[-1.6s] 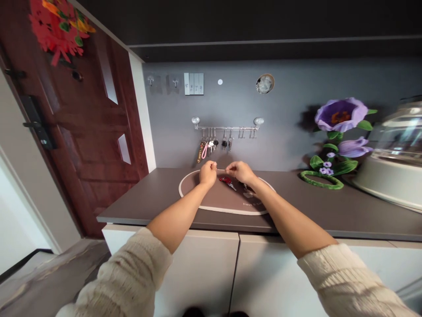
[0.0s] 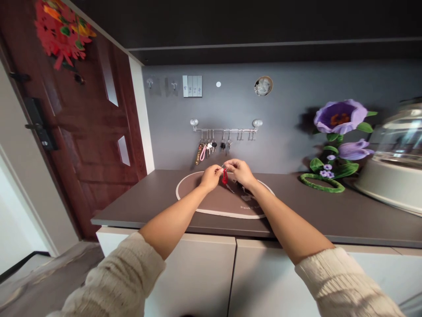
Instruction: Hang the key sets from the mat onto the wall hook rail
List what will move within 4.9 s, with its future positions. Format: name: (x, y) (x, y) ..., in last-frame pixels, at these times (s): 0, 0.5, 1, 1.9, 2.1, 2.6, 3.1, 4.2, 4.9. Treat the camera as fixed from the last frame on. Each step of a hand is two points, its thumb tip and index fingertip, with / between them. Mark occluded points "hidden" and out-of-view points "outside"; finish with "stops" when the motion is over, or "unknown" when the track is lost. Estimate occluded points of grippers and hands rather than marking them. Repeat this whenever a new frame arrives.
key set with red tag: (225, 177) (223, 173) (226, 169) (238, 148) (237, 147) (237, 150) stops
left hand: (222, 170)/(223, 172) (221, 164)/(222, 166) (222, 164)/(223, 166) (224, 167)/(224, 174) (223, 168)/(224, 173) (223, 168)/(224, 173) (223, 168)/(224, 173) (227, 170)/(231, 169) (232, 182)/(236, 182)
right hand: (226, 165)/(224, 165) (224, 164)/(225, 165) (227, 161)/(228, 163) (240, 145)/(239, 142) (240, 144)/(239, 141) (239, 145)/(239, 143) (240, 147)/(240, 146) (250, 159)/(249, 157) (244, 171)/(244, 173)

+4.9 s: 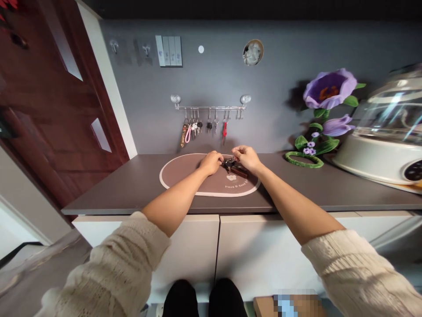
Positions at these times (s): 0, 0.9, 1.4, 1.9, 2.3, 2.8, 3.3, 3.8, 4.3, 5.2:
key bunch with brown leather strap: (233, 166) (224, 157) (225, 157) (225, 156) (225, 155) (228, 151) (238, 131) (234, 129) (233, 131) (230, 134)
left hand: (220, 163)/(224, 162) (219, 142)/(220, 142) (227, 141)/(226, 140) (226, 140)/(227, 141) (227, 137)/(226, 137) (225, 136)/(224, 135) (222, 143)/(224, 146) (219, 143)/(221, 147) stops
right hand: (232, 151)/(232, 153) (231, 147)/(232, 149) (230, 145)/(230, 140) (228, 148)/(225, 145) (229, 145)/(226, 146) (232, 138)/(231, 140) (240, 122)/(242, 124) (235, 118)/(238, 120) (235, 122)/(238, 123) (238, 127)/(237, 125)

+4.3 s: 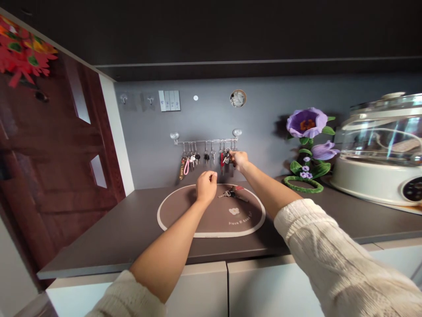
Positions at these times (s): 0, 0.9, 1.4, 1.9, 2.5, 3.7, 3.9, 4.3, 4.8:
bunch of black and silver keys: (229, 193) (229, 193) (229, 193) (229, 193) (230, 194) (228, 188) (229, 187) (231, 185) (233, 167)
left hand: (215, 173)/(218, 178) (215, 174)/(216, 177) (217, 179)/(219, 179) (220, 186)/(222, 185) (221, 186)/(223, 187) (225, 178)/(226, 179) (226, 178)/(226, 179) (226, 177)/(227, 177) (220, 176)/(223, 178)
right hand: (229, 152)/(231, 153) (232, 156)/(231, 155) (231, 171)/(231, 172) (233, 191)/(229, 193) (233, 188)/(229, 189) (229, 181)/(229, 181) (230, 180)/(229, 181) (232, 176)/(232, 180) (233, 159)/(235, 164)

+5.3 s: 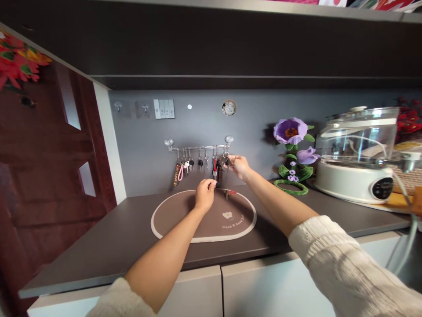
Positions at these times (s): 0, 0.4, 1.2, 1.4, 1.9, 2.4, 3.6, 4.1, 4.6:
keys with orange-red tag: (231, 193) (231, 193) (231, 193) (231, 193) (231, 193) (227, 192) (220, 193) (218, 188) (219, 185)
left hand: (214, 182)/(217, 184) (214, 182)/(217, 184) (213, 182)/(216, 184) (214, 182)/(216, 185) (215, 184)/(217, 185) (216, 191)/(218, 191) (215, 188)/(216, 186) (216, 182)/(218, 184) (216, 180)/(218, 182)
right hand: (227, 158)/(227, 157) (227, 156)/(227, 155) (225, 158)/(226, 159) (226, 159)/(227, 160) (232, 163)/(230, 164) (229, 189)/(226, 188) (220, 185)/(220, 187) (220, 182)/(220, 180) (221, 180)/(221, 181)

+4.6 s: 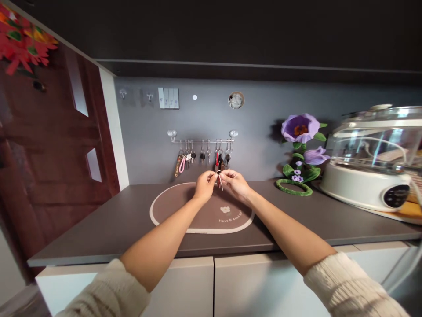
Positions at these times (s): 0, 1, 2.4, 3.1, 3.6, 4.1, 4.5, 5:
keys with orange-red tag: (220, 179) (235, 154) (230, 157) (230, 157) (230, 157) (232, 156) (227, 155) (232, 152)
keychain with brown and gold strap: (177, 166) (177, 166) (177, 166) (177, 166) (177, 166) (179, 159) (188, 158) (194, 158)
keys with pink loop: (183, 163) (183, 163) (183, 163) (183, 163) (183, 163) (186, 158) (195, 165) (192, 160)
left hand: (217, 175)/(219, 177) (217, 178)/(219, 180) (213, 180)/(200, 168) (187, 221)/(168, 180) (183, 191)/(168, 163) (190, 160)/(183, 157) (199, 152)/(195, 155) (194, 150)/(195, 150)
right hand: (222, 175)/(222, 176) (235, 151)/(237, 150) (233, 166)/(234, 166) (220, 216)/(236, 179) (226, 186)/(234, 163) (220, 157)/(228, 156) (213, 153)/(224, 154) (220, 147)/(228, 151)

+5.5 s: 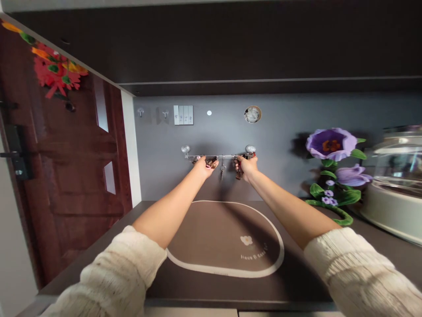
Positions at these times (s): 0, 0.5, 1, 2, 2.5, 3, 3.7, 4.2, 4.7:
key set with red tag: (238, 166) (245, 195) (249, 229) stops
key bunch with brown leather strap: (241, 170) (251, 203) (257, 235) stops
bunch of black and silver keys: (245, 158) (244, 184) hidden hidden hidden hidden hidden hidden hidden
keys with orange-red tag: (251, 156) (245, 182) (238, 212) stops
keychain with brown and gold strap: (208, 163) (200, 182) (192, 225) (186, 228) stops
keys with pink loop: (208, 165) (200, 185) (193, 226) (180, 233) stops
key with round black fob: (212, 163) (206, 180) (208, 222) stops
black-headed keys: (216, 163) (213, 179) (215, 225) stops
small silver key set: (223, 170) (223, 170) (223, 170) (224, 167) (225, 178) (222, 216) hidden hidden hidden
left hand: (206, 157)/(209, 155) (204, 172)/(206, 173) (199, 213)/(196, 206) (199, 213)/(197, 217) (196, 214)/(197, 218) (201, 211)/(197, 206) (182, 187)/(180, 211) (196, 192)/(191, 195) (193, 206)/(191, 207)
right hand: (237, 157)/(246, 155) (235, 190)/(239, 186) (234, 203)/(241, 204) (226, 163)/(225, 160) (224, 180)/(225, 175) (223, 220)/(223, 216) (243, 186)/(247, 211) (222, 181)/(218, 192) (208, 199)/(207, 194)

